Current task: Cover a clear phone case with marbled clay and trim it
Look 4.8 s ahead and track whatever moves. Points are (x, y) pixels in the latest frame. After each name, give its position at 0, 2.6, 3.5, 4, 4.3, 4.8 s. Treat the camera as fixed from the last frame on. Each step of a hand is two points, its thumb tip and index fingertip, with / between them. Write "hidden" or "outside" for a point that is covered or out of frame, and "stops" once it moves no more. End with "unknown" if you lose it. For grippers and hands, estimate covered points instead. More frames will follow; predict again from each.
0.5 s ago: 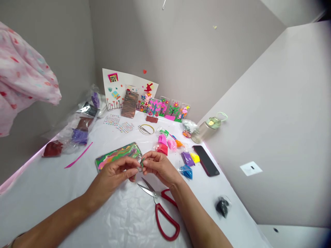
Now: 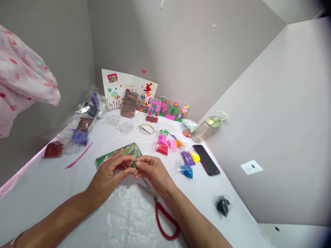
marbled green clay-covered phone case: (118, 154) (125, 149) (125, 146) (124, 150) (124, 151) (123, 152)
left hand: (135, 168)/(136, 163) (126, 150)/(127, 144) unknown
right hand: (134, 163)/(133, 164) (145, 153)/(140, 150) (137, 142)/(129, 149) (137, 144)/(130, 151) (137, 144)/(130, 151) (136, 144)/(133, 152)

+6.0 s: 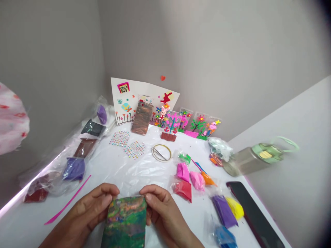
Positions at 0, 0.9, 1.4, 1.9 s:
marbled green clay-covered phone case: (125, 225) (126, 208) (128, 190) (128, 190)
left hand: (113, 193)/(116, 195) (121, 201)/(122, 194) unknown
right hand: (145, 195)/(139, 193) (146, 195)/(140, 187) (138, 216)/(130, 198) (138, 211)/(134, 197)

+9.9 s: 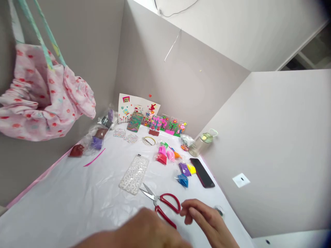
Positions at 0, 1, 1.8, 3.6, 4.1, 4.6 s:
right hand: (188, 203)/(180, 210) (139, 170)/(136, 169) (138, 169)/(136, 170) unknown

